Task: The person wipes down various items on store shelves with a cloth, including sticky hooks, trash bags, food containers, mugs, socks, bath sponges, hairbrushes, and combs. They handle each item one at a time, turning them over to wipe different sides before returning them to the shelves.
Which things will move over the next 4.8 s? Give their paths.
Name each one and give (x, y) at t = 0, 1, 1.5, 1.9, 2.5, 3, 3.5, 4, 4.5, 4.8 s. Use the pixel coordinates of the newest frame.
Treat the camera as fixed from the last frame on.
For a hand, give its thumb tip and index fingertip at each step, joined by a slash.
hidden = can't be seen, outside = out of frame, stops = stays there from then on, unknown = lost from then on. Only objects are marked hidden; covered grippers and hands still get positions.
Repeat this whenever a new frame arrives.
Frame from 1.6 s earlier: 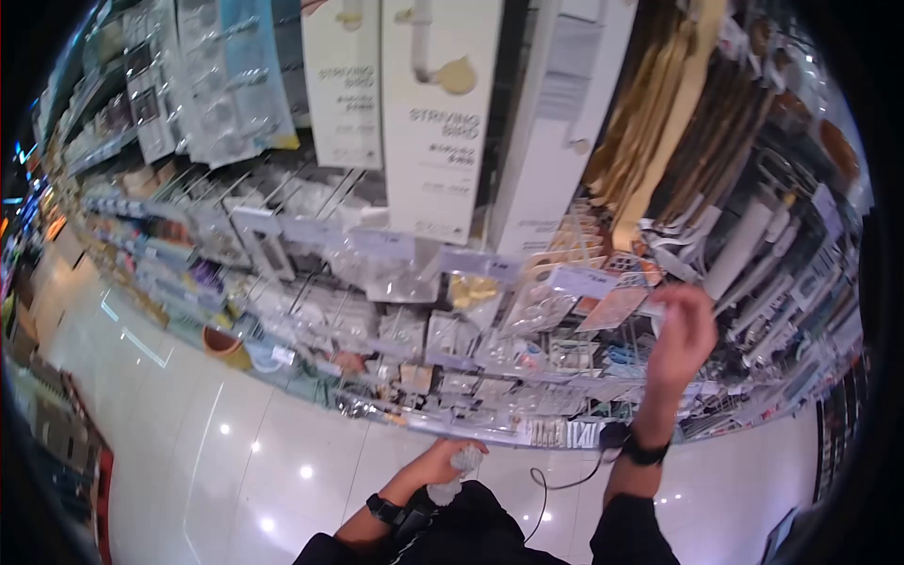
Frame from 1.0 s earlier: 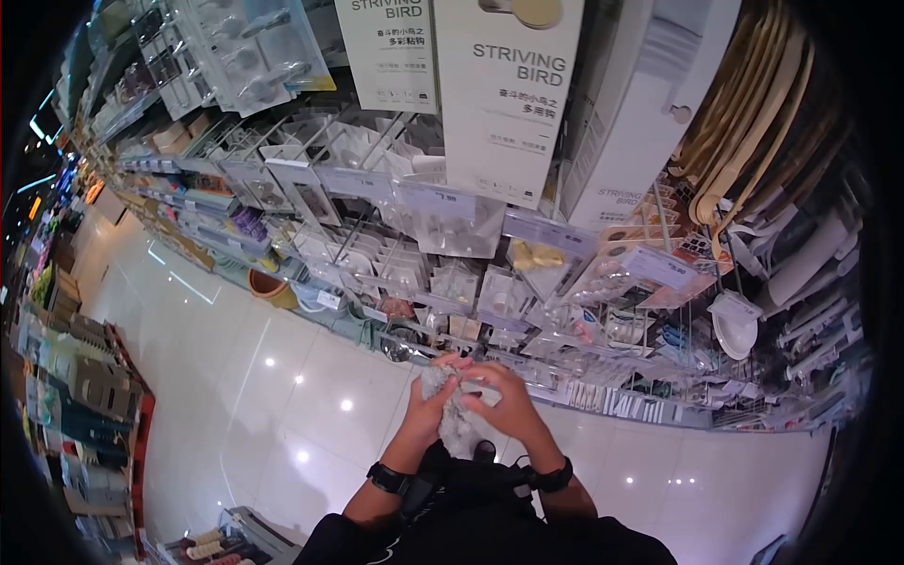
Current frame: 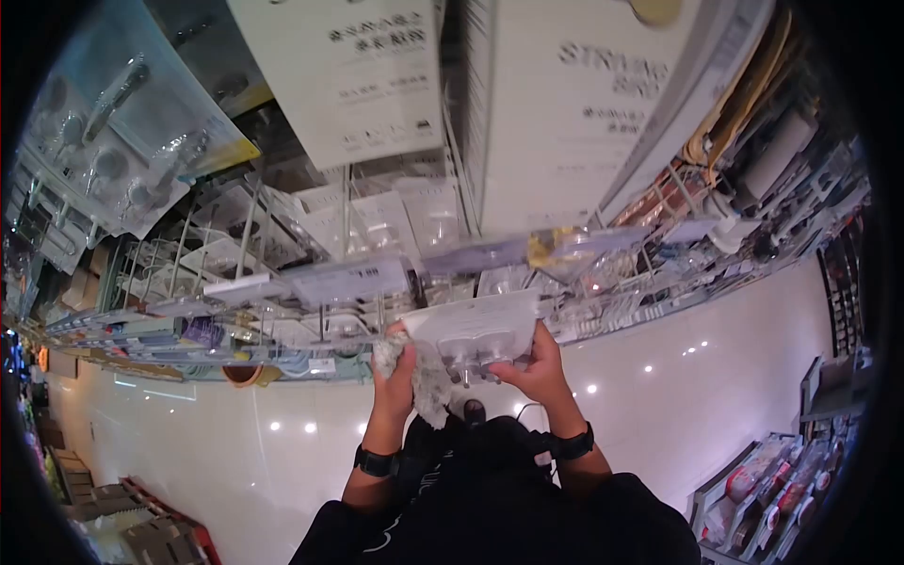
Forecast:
gray fluffy cloth: (417, 370) (437, 342) (421, 371) (413, 331) (416, 334) (381, 382) (313, 466) (205, 466) (193, 475) (189, 468)
white pack of clear sticky hooks: (473, 339) (514, 405) (482, 320) (478, 302) (473, 301) (465, 237) (465, 237) hidden hidden hidden
left hand: (419, 347)/(419, 326) (454, 338)/(443, 304) (445, 361)/(426, 335) (431, 318)/(417, 301) (429, 314)/(416, 298) (382, 368)/(374, 348) (317, 451)/(305, 446) (198, 453)/(207, 460) (184, 458)/(198, 466) (180, 455)/(189, 455)
right hand: (489, 372)/(504, 321) (531, 423)/(528, 372) (508, 335)/(511, 285) (512, 306)/(516, 246) (506, 276)/(506, 253) (504, 276)/(505, 262) (344, 394)/(335, 392) (216, 408)/(211, 406) (186, 349)/(195, 319) (193, 392)/(188, 383)

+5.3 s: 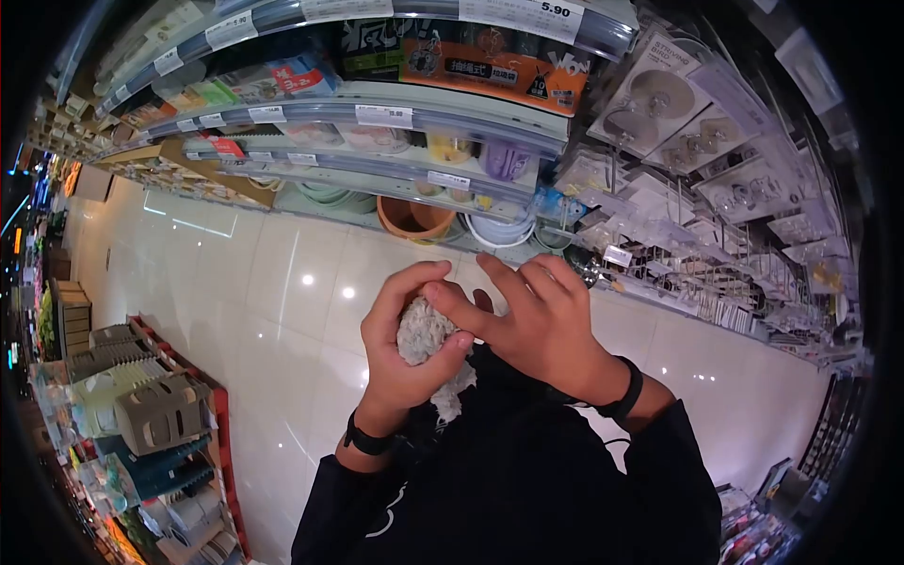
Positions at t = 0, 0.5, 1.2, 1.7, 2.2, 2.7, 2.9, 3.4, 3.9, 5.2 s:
gray fluffy cloth: (431, 346) (401, 384) (426, 353) (431, 367) (424, 382) (378, 319) (391, 335) (376, 345) (399, 291) (575, 489)
purple trash bag canister: (504, 161) (504, 161) (504, 161) (504, 161) (504, 161) (504, 161) (510, 159) (521, 165) (445, 287) (588, 352)
left hand: (469, 340)/(448, 275) (440, 382)/(419, 315) (461, 332)/(449, 306) (467, 369)/(467, 320) (461, 390)/(468, 333) (380, 282)/(376, 263) (393, 301)/(392, 283) (374, 314)/(373, 301) (382, 240)/(401, 231) (584, 520)/(592, 422)
right hand: (496, 295)/(425, 293) (477, 325)/(420, 328) (464, 340)/(467, 334) (471, 350)/(453, 325) (475, 357)/(441, 328) (499, 217)/(525, 187) (494, 162)/(531, 154) (486, 162)/(521, 141) (447, 315)/(478, 251) (600, 437)/(635, 425)

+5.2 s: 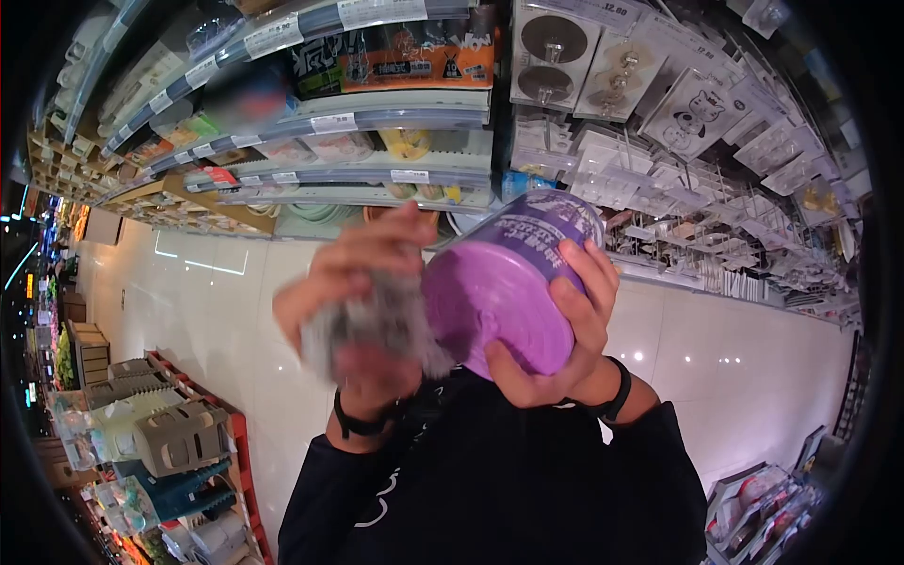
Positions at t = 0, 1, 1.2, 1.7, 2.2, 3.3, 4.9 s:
gray fluffy cloth: (374, 328) (481, 367) (475, 365) (449, 355) (445, 317) (447, 329) (388, 262)
purple trash bag canister: (511, 282) (587, 310) (576, 318) (557, 346) (578, 292) (521, 275) (442, 172)
left hand: (380, 364)/(397, 264) (468, 391)/(478, 314) (464, 390)/(470, 317) (361, 305)/(440, 266) (417, 228)/(465, 211) (438, 221)/(466, 213) (387, 233)/(416, 234)
right hand: (498, 344)/(514, 310) (522, 364)/(586, 313) (516, 368)/(569, 324) (509, 373)/(561, 329) (540, 356)/(634, 216) (548, 267)/(535, 205) (433, 181)/(474, 159)

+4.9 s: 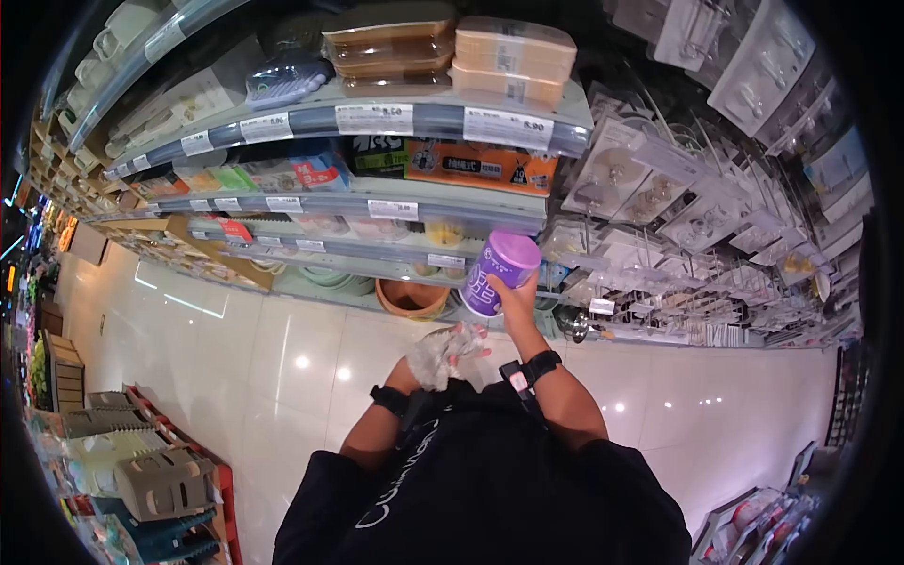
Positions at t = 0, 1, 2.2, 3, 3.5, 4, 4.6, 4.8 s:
gray fluffy cloth: (452, 356) (335, 316) (321, 309) (339, 287) (337, 283) (329, 289) (347, 269) (372, 331)
purple trash bag canister: (500, 273) (508, 244) hidden hidden hidden hidden hidden hidden
yellow trash bag canister: (445, 232) (445, 232) (434, 261) (374, 280) (374, 283) (378, 266) (382, 276) (391, 274)
left hand: (453, 330)/(476, 330) (331, 288)/(348, 284) (311, 280)/(329, 272) (354, 243)/(366, 220) (354, 245)/(374, 240) (335, 251)/(357, 242) (336, 245)/(367, 232) (365, 271)/(397, 267)
right hand: (489, 278)/(521, 257) (490, 240)/(508, 231) (424, 281)/(456, 243) (372, 310)/(379, 240) (374, 325)/(395, 249) (376, 290)/(416, 241) (378, 308)/(431, 250) (386, 306)/(436, 255)

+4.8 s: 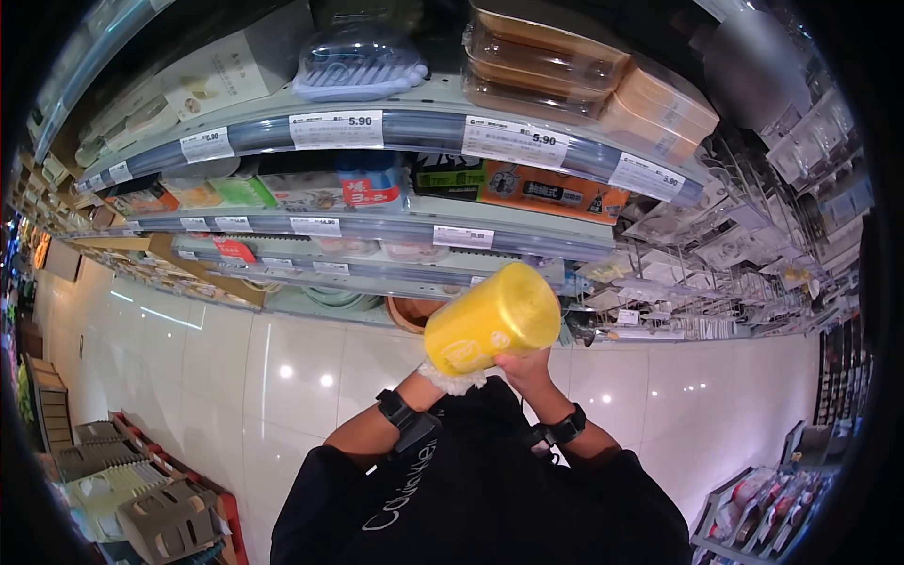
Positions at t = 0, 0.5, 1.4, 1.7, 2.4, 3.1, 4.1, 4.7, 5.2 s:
gray fluffy cloth: (452, 379) (412, 364) (386, 399) (405, 423) (323, 404) (222, 277) (358, 317) (276, 287) (357, 355)
yellow trash bag canister: (492, 321) (496, 292) (477, 257) stops
pack of black and blue trash bag rolls: (336, 186) (336, 186) (336, 186) (336, 186) (337, 186) (286, 273) (382, 314) (378, 304) (358, 185)
left hand: (438, 311)/(471, 303) (429, 345)/(437, 345) (378, 368)/(397, 370) (407, 395)/(412, 391) (321, 380)/(326, 373) (229, 277)/(216, 247) (352, 329)/(368, 277) (290, 287)/(265, 248) (335, 335)/(339, 303)
right hand: (495, 361)/(529, 294) (488, 297)/(525, 271) (481, 270)/(499, 257) (463, 334)/(464, 321) (351, 193)/(383, 155) (302, 288)/(306, 240) (394, 338)/(424, 299) (433, 329)/(454, 295) (377, 189)/(399, 157)

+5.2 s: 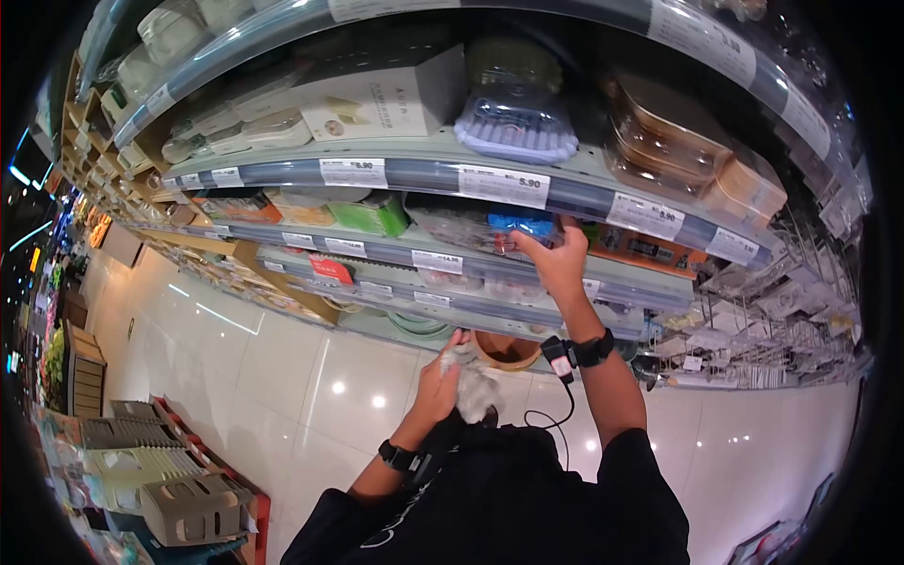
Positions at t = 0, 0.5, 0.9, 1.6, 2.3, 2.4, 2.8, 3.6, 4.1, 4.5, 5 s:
gray fluffy cloth: (473, 384) (393, 379) (359, 356) (298, 345) (328, 337) (335, 335) (371, 292) (435, 301) (455, 310) (422, 267) (414, 306)
pack of black and blue trash bag rolls: (487, 229) (467, 230) stops
lavender soap dish with clear lid: (516, 127) (516, 127) (516, 127) (509, 122) (473, 122) (496, 164) (460, 281) (488, 326) (486, 327) (476, 315) (473, 308)
left hand: (455, 365)/(460, 336) (361, 360)/(373, 350) (343, 319)/(355, 325) (286, 313)/(299, 316) (322, 300)/(337, 307) (330, 296)/(345, 301) (372, 307)/(374, 265) (445, 322)/(462, 270) (462, 333)/(473, 287) (425, 263)/(449, 238) (412, 287)/(442, 265)
right hand: (516, 238)/(534, 210) (512, 249)/(543, 232) (412, 290)/(418, 281) (475, 107)/(523, 85) (423, 152)/(490, 81) (453, 185)/(525, 113) (506, 289)/(466, 241) (533, 329)/(494, 278) (522, 330)/(485, 281) (539, 310)/(488, 269) (493, 303)/(505, 274)

